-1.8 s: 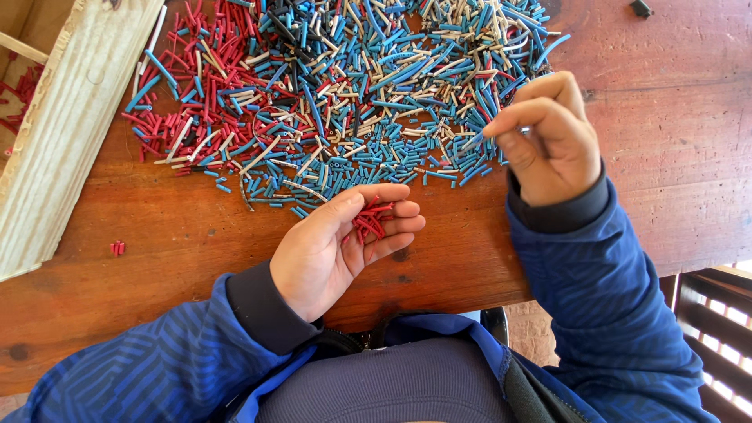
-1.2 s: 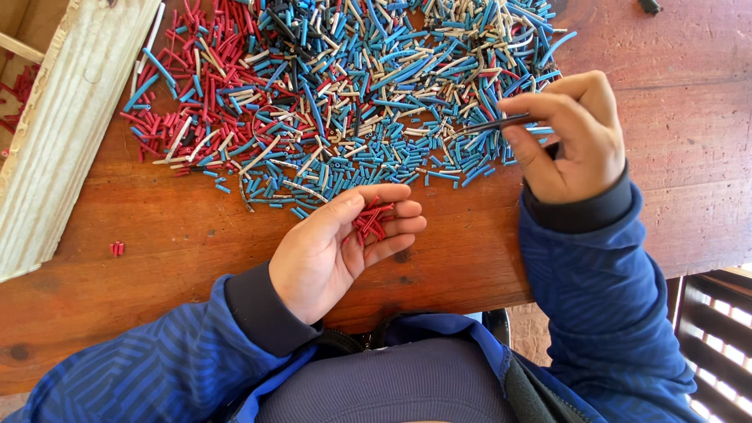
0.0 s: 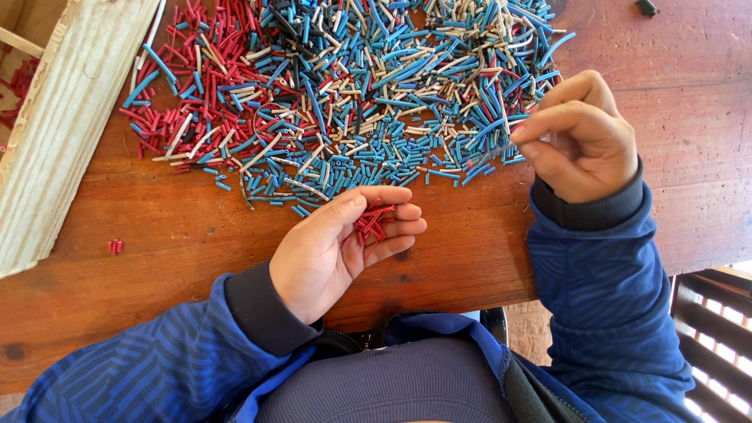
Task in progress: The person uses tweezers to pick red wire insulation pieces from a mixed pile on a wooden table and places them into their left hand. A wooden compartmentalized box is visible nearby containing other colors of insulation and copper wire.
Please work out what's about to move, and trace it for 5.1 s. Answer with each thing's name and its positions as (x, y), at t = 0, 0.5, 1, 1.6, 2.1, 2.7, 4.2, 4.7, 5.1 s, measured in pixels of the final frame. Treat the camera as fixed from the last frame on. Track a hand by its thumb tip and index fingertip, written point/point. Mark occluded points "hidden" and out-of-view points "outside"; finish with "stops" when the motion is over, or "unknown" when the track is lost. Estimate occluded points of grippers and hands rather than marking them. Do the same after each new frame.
metal tweezers: (515, 141) (426, 207) (548, 127) (524, 146) (539, 152) (490, 160) (553, 147) (500, 150) (551, 107)
red insulation piece: (469, 165) (387, 224) hidden hidden hidden hidden hidden hidden hidden
left hand: (362, 198)/(406, 197) (374, 203)/(421, 204) (364, 200)/(408, 198) (363, 200)/(409, 198) (365, 202)/(408, 199) (364, 201)/(406, 199) (366, 206)/(410, 204) (357, 195)/(402, 195) (356, 197)/(400, 196)
right hand: (519, 138)/(519, 130) (436, 198)/(429, 195) (551, 124)/(546, 120) (531, 138)/(523, 142) (543, 137)/(544, 140) (491, 157)/(489, 152) (566, 141)/(564, 135) (495, 145)/(494, 142) (558, 107)/(552, 102)

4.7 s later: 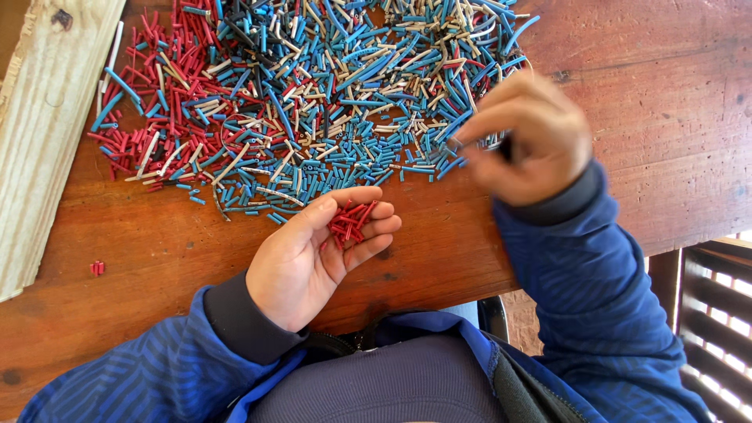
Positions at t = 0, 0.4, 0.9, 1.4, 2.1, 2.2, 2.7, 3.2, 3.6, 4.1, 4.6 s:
metal tweezers: (468, 142) (519, 93) (503, 101) (531, 108) (458, 183) (430, 196) (519, 80) (503, 65) (499, 74) (482, 180) (429, 218)
red insulation piece: hidden hidden hidden hidden (420, 212) (389, 226) hidden hidden hidden hidden hidden
red insulation piece: hidden hidden hidden hidden hidden hidden hidden hidden (453, 77) (460, 218) (399, 259)
left hand: (330, 199)/(377, 195) (329, 202)/(374, 196) (330, 205)/(375, 196) (333, 205)/(378, 197) (341, 207)/(386, 199) (344, 207)/(389, 201) (340, 209)/(386, 201) (338, 211)/(383, 202) (339, 210)/(383, 202) stops
right hand: (462, 138)/(460, 135) (526, 93)/(519, 89) (514, 99)/(503, 99) (545, 106)/(545, 99) (467, 171)/(463, 169) (436, 185)/(432, 189) (517, 74)/(515, 68) (508, 67)/(503, 62) (504, 70)/(500, 71) (499, 168)/(490, 165) (441, 209)/(431, 209)

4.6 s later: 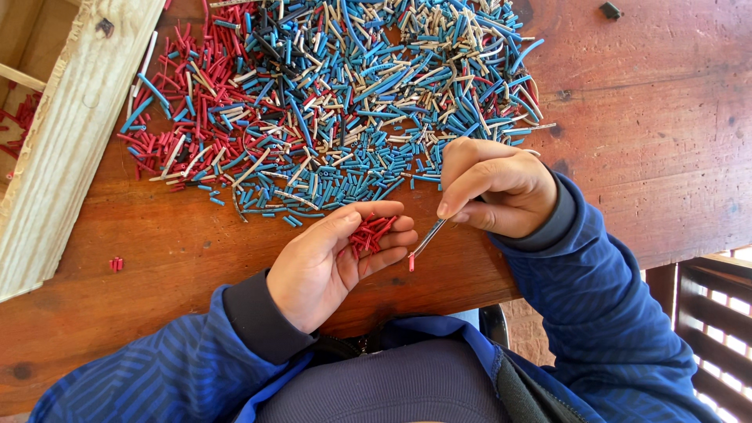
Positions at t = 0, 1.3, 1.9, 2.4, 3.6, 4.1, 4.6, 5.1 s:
metal tweezers: (441, 223) (491, 105) (521, 158) (422, 197) (414, 178) (420, 198) (498, 117) (486, 110)
red insulation piece: hidden hidden (511, 187) (384, 217) hidden hidden hidden hidden
left hand: (358, 215)/(399, 209) (356, 216)/(399, 210) (356, 215)/(399, 212) (350, 202)/(398, 203) (362, 220)/(402, 222) (358, 213)/(400, 216) stops
right hand: (452, 216)/(443, 215) (493, 98)/(491, 100) (531, 153)/(525, 147) (432, 191)/(427, 187) (411, 174)/(409, 172) (426, 190)/(424, 187) (501, 108)/(500, 109) (486, 107)/(482, 107)

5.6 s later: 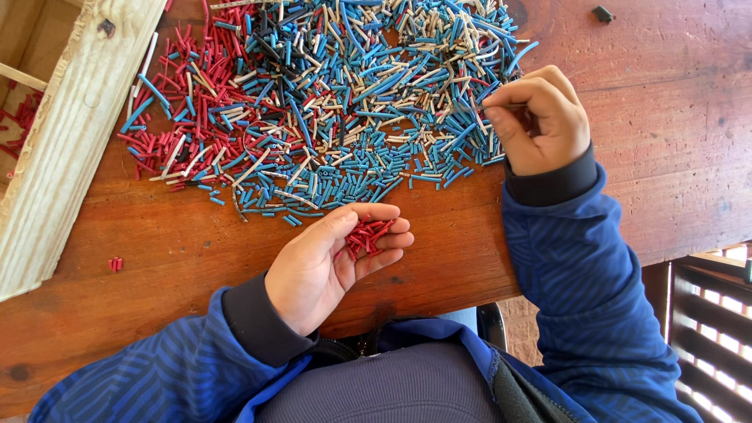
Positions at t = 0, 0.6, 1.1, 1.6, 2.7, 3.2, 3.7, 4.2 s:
metal tweezers: (491, 107) (480, 190) (436, 194) (526, 136) (560, 106) (574, 101) (579, 102) (518, 155)
bunch of red insulation pieces: (365, 237) (367, 235) (365, 235) (366, 230) (364, 226) (374, 224) (378, 224) (386, 222)
red insulation piece: hidden (463, 225) (403, 222) hidden hidden hidden hidden hidden
left hand: (351, 215)/(393, 214) (353, 214)/(394, 213) (352, 213)/(394, 212) (351, 211)/(392, 207) (348, 209)/(382, 205) (358, 205)/(394, 203) (363, 204)/(401, 203) (375, 204)/(413, 200)
right hand: (489, 104)/(490, 102) (490, 179)/(484, 176) (447, 185)/(440, 181) (512, 140)/(541, 129) (571, 107)/(577, 89) (583, 105)/(579, 94) (583, 102)/(611, 91) (534, 147)/(556, 138)

